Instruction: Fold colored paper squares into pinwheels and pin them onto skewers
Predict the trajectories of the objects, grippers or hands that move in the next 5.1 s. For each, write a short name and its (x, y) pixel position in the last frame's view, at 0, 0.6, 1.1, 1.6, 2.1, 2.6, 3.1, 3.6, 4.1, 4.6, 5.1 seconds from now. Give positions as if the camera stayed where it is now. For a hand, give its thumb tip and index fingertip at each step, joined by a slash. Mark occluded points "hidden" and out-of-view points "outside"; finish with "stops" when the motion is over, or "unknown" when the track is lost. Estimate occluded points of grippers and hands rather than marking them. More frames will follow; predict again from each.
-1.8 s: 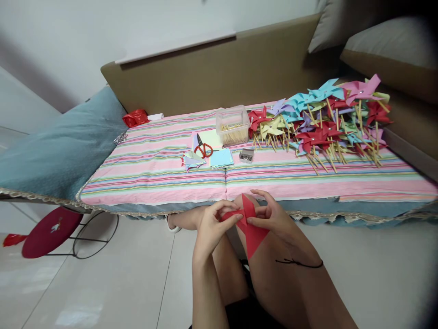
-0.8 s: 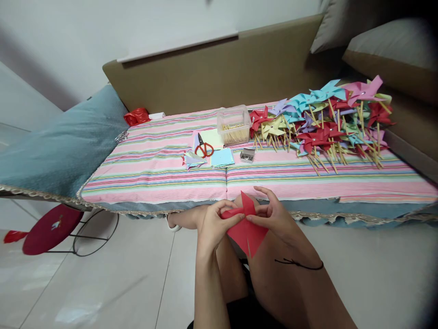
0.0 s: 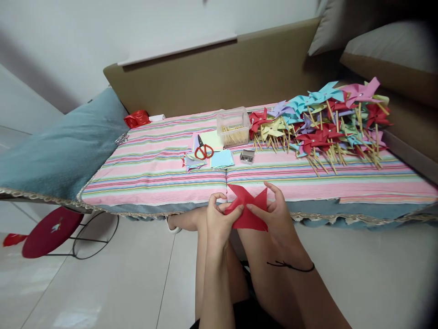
red paper pinwheel: (246, 207) (240, 206) (232, 196) (237, 193) (243, 193) (244, 192) (240, 196) (245, 212) stops
left hand: (245, 204)/(225, 200) (235, 204)/(217, 198) (227, 196)/(210, 201) (233, 197)/(214, 199) (240, 198)/(219, 198) (239, 197)/(217, 197) (233, 198)/(212, 201) (240, 210)/(216, 202) (241, 212)/(217, 204) (243, 213)/(221, 204) (243, 213)/(221, 204)
right hand: (248, 203)/(263, 183) (262, 198)/(266, 179) (244, 217)/(239, 211) (244, 202)/(245, 205) (245, 198)/(252, 201) (246, 198)/(252, 201) (262, 192)/(269, 185) (266, 213)/(261, 209) (269, 214)/(261, 216) (252, 214)/(249, 213) (251, 217)/(260, 192)

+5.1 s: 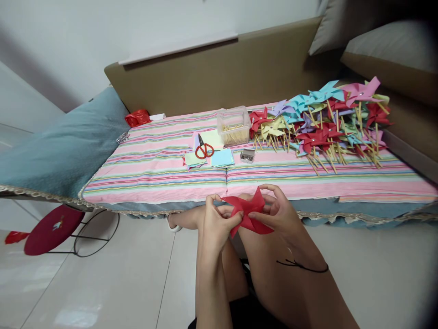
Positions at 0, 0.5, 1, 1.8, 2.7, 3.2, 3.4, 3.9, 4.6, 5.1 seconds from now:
red paper pinwheel: (246, 212) (249, 214) (249, 212) (245, 203) (230, 192) (227, 190) (226, 190) stops
left hand: (243, 210)/(221, 202) (245, 213)/(225, 202) (246, 210)/(226, 200) (243, 204)/(223, 196) (227, 190)/(211, 191) (224, 187)/(210, 190) (223, 188)/(208, 190) (223, 189)/(207, 191) (224, 192)/(207, 193) (226, 194)/(206, 194)
right hand: (251, 214)/(259, 189) (252, 217)/(257, 187) (251, 213)/(255, 188) (249, 203)/(257, 187) (248, 154)/(247, 158) (244, 155)/(244, 161) (244, 154)/(243, 159) (256, 154)/(255, 159) (258, 169)/(259, 170) (266, 176)/(270, 173)

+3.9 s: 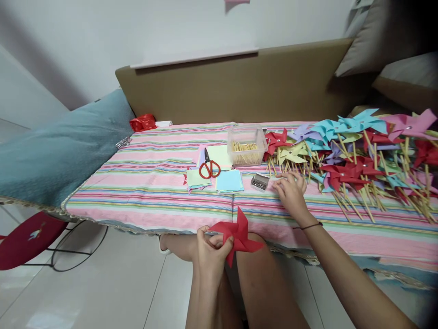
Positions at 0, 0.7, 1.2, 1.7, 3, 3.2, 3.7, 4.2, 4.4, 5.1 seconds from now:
red paper pinwheel: (236, 236) (240, 245) (243, 249) (244, 252) (256, 263) (255, 263) (260, 266) (262, 269) (264, 273) (271, 286)
small metal thumbtack: hidden hidden (296, 222) (300, 232) (264, 282) (263, 283) (264, 280) (264, 284) hidden hidden
left hand: (233, 234)/(211, 230) (235, 244)/(211, 236) (239, 251)/(211, 243) (239, 257)/(210, 247) (259, 274)/(223, 261) (258, 274)/(223, 261) (264, 280)/(224, 266) (263, 283)/(226, 269) (263, 281)/(226, 266) (264, 287)/(231, 257)
right hand: (274, 184)/(272, 188) (276, 204)/(276, 204) (292, 224)/(295, 218) (304, 233)/(300, 233) (268, 278)/(267, 282) (268, 277)/(267, 283) (266, 276)/(265, 276) (268, 280)/(272, 273) (271, 291)/(283, 244) (275, 297)/(289, 238)

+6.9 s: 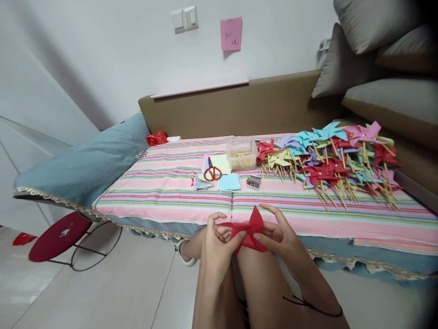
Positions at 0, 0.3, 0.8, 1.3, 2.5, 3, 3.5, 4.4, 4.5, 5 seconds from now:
red paper pinwheel: (248, 228) (232, 217) (230, 162) (227, 169) (233, 170) (228, 170) (228, 169) (224, 170) stops
wooden skewer: hidden hidden hidden hidden (240, 164) (244, 162) (245, 161) (234, 170) stops
left hand: (246, 230)/(226, 218) (229, 216)/(212, 212) (228, 162)/(220, 162) (224, 165)/(219, 165) (232, 164)/(225, 163) (227, 166)/(220, 165) (224, 166)/(219, 164) stops
right hand: (257, 230)/(260, 206) (264, 197)/(269, 185) (238, 148)/(239, 147) (232, 151)/(234, 148) (240, 164)/(239, 168) (243, 162)/(241, 163) (247, 161)/(242, 161) (236, 171)/(231, 171) stops

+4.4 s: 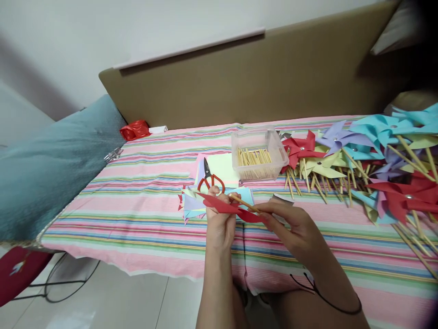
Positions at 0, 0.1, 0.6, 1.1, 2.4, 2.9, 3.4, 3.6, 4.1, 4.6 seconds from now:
red paper pinwheel: (234, 208) (233, 210) (231, 212) (226, 216) (223, 219) (220, 227) (220, 223) (219, 219) (240, 186) (238, 192)
wooden skewer: (257, 211) (253, 211) (253, 212) (251, 214) (248, 221) (245, 224) (246, 223) (246, 219) (258, 196) (256, 202)
left hand: (233, 204)/(217, 191) (233, 205)/(217, 192) (234, 206)/(218, 194) (226, 203)/(217, 194) (221, 207)/(211, 184) (217, 205)/(210, 193) (221, 199)/(212, 183) (219, 196)/(217, 186) (228, 189)/(221, 183) (238, 192)/(217, 188)
right hand: (261, 214)/(249, 212) (259, 215)/(247, 213) (258, 217)/(247, 211) (255, 218)/(243, 209) (256, 225)/(241, 218) (255, 226)/(238, 222) (255, 225)/(237, 219) (255, 222)/(239, 214) (266, 204)/(264, 196) (261, 206)/(262, 207)

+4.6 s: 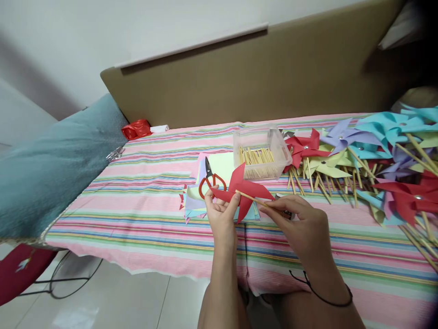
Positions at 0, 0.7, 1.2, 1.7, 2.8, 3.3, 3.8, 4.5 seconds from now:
red paper pinwheel: (240, 192) (240, 194) (241, 195) (226, 194) outside (390, 116) (396, 125) (382, 168)
wooden skewer: (259, 202) (259, 204) (262, 206) (253, 201) outside (405, 143) (426, 149) (360, 192)
left hand: (240, 192)/(218, 187) (240, 192)/(217, 192) (239, 192)/(214, 188) (224, 189)/(206, 195) (266, 181)/(258, 183) (279, 184)/(271, 185) (240, 188)/(235, 190) (228, 193)/(226, 194)
right hand: (264, 206)/(265, 207) (263, 208)/(263, 207) (264, 208)/(265, 206) (270, 208)/(269, 208) outside (410, 141)/(404, 155) (429, 153)/(409, 169) (358, 193)/(348, 196)

